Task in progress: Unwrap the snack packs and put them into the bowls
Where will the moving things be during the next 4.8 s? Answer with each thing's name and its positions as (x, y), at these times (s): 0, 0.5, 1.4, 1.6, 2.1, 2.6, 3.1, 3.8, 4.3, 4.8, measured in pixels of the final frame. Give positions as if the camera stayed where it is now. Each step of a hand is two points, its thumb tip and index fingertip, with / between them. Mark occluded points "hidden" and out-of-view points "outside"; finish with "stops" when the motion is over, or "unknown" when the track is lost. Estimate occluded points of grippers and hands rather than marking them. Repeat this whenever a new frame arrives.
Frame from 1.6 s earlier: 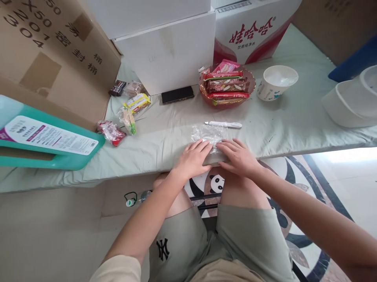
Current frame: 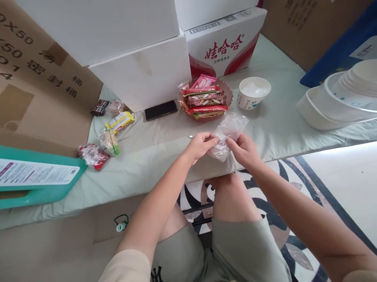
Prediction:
clear plastic wrap sheet: (227, 136) (267, 99) (282, 96) (280, 92) (278, 88) (276, 85) (297, 71) (296, 55) (281, 43) (281, 43)
red basket of snack packs: (206, 99) (206, 99) (251, 73) (264, 63) (283, 45) (289, 38) (289, 38) (282, 35) (265, 30) (265, 30)
paper bowl with blue leaf print: (253, 93) (253, 93) (282, 93) (279, 92) (277, 89) (273, 88) (293, 75) (291, 60) (277, 51) (277, 51)
left hand: (224, 139)/(221, 140) (206, 112)/(206, 110) (244, 81)/(241, 73) (257, 71)/(254, 63) (282, 50)/(270, 46) (277, 82)/(281, 71) (289, 87)/(297, 73) (288, 70)/(289, 59) (280, 69)/(278, 49) (147, 117)/(163, 127)
right hand: (225, 138)/(223, 140) (282, 93)/(264, 100) (274, 100)/(273, 105) (276, 102)/(273, 101) (275, 100)/(275, 97) (283, 100)/(280, 89) (280, 102)/(285, 89) (274, 105)/(275, 98) (271, 104)/(272, 100) (264, 108)/(266, 113)

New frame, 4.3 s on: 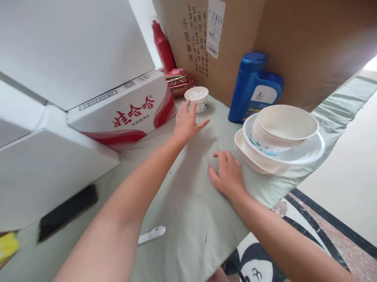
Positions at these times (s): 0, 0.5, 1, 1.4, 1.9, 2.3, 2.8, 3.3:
stack of leaf-print paper bowls: (283, 132) (283, 132) (282, 134) (282, 135) (283, 125) (289, 127) (371, 83) outside
white plastic bowl: (283, 150) (283, 150) (283, 150) (283, 150) (283, 150) (283, 150) (290, 141) (286, 111)
left hand: (207, 120)/(197, 103) outside outside outside outside (168, 234)/(173, 222) (267, 154)/(272, 155) (263, 138)/(273, 135)
right hand: (213, 164)/(212, 156) (205, 177)/(213, 172) (198, 199)/(195, 188) (255, 170)/(263, 145) (293, 151)/(285, 146) (286, 159)/(298, 160) outside unknown

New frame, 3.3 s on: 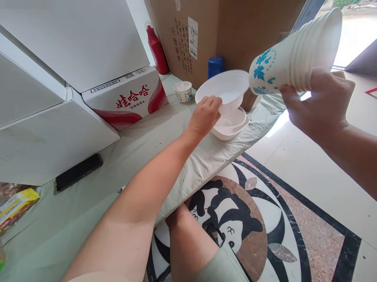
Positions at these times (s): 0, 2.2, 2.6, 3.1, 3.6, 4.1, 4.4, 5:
white plastic bowl: (223, 91) (90, 197) stops
paper bowl with blue leaf print: hidden (136, 137) (131, 159) stops
green-edged cracker packs: outside outside outside (20, 252) (56, 240) (53, 259) (53, 261) (65, 257)
clear plastic wrap sheet: outside outside outside (19, 250) (56, 238) (54, 257) (53, 259) (65, 256)
white utility knife: (122, 189) (122, 189) (122, 189) (122, 189) (122, 189) (122, 189) (122, 189) (133, 199)
left hand: (213, 108)/(220, 107) (83, 258)/(82, 244) (66, 268)/(65, 255) (12, 250)/outside (37, 259)/(45, 248) (33, 257)/(60, 235) (23, 267)/(60, 238) (26, 264)/(73, 236)
right hand: (280, 85)/(291, 90) (139, 155)/(143, 149) (141, 194)/(140, 186) (147, 192)/(151, 182) (149, 192)/(149, 186) (150, 192)/(151, 185) (150, 193)/(151, 186) (145, 198)/(145, 186)

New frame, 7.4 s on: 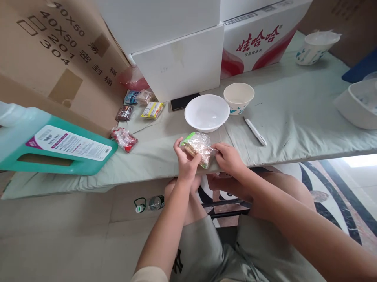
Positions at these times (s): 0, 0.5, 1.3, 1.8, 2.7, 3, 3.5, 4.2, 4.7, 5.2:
green-edged cracker packs: (198, 148) (193, 150) (191, 152) (194, 154) (182, 156) (184, 153) (186, 145) (208, 119) stops
clear plastic wrap sheet: (200, 148) (197, 148) (192, 153) (202, 158) (183, 163) (181, 165) (183, 162) (199, 161) (191, 155) (190, 162)
left hand: (201, 153)/(182, 138) (169, 144)/(167, 144) (160, 146)/(159, 146) (192, 146)/(193, 138) (161, 168)/(166, 158) (172, 161)/(168, 161) (162, 146)/(158, 148) (172, 149)/(172, 154) (160, 155)/(157, 147) (170, 176)/(175, 172)
right hand: (217, 154)/(209, 152) (231, 147)/(229, 147) (225, 146)/(219, 151) (221, 169)/(216, 169) (195, 158)/(184, 149) (186, 158)/(186, 148) (190, 151)/(190, 147) (215, 120)/(211, 112) (225, 160)/(219, 149) (226, 181)/(212, 177)

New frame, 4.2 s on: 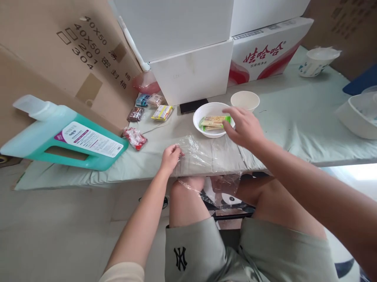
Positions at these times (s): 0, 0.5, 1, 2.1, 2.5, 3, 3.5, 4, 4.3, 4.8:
clear plastic wrap sheet: (206, 161) (199, 155) (197, 162) (213, 163) (212, 164) (211, 167) (215, 167) (210, 162) (195, 171) (224, 177)
left hand: (181, 150)/(181, 154) (170, 154)/(167, 147) (178, 174)/(183, 171) (182, 148)/(180, 152) (185, 155)/(183, 158) (188, 154)/(188, 149) (186, 153)/(188, 150) (190, 155)/(186, 154) (176, 150)/(171, 144) (220, 174)/(218, 178)
right hand: (223, 123)/(220, 117) (231, 161)/(225, 151) (231, 183)/(218, 178) (246, 159)/(246, 169) (245, 162)/(244, 160) (240, 165)/(245, 166) (239, 167)/(238, 162) (231, 169)/(228, 146) (200, 175)/(198, 175) (232, 173)/(231, 176)

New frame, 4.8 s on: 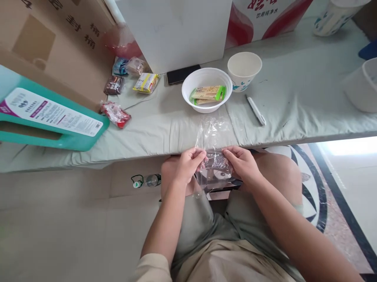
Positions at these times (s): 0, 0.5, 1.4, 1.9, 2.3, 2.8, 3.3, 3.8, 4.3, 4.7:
clear plastic wrap sheet: (213, 155) (218, 156) (219, 167) (216, 165) (215, 164) (218, 165) (219, 165) (219, 169) (216, 166) (217, 162)
left hand: (209, 152)/(207, 156) (211, 164)/(210, 166) (207, 157)/(208, 153) (211, 158)/(208, 161) (204, 154)/(202, 166) (213, 164)/(203, 163) (214, 161)/(203, 157) (210, 161)/(210, 159) (205, 157)/(200, 162) (211, 162)/(200, 150)
right hand: (221, 150)/(221, 153) (228, 155)/(227, 146) (236, 163)/(237, 146) (226, 158)/(228, 164) (224, 159)/(226, 164) (225, 159)/(228, 162) (227, 158)/(228, 156) (226, 160)/(223, 158) (231, 160)/(228, 166) (222, 165)/(227, 165)

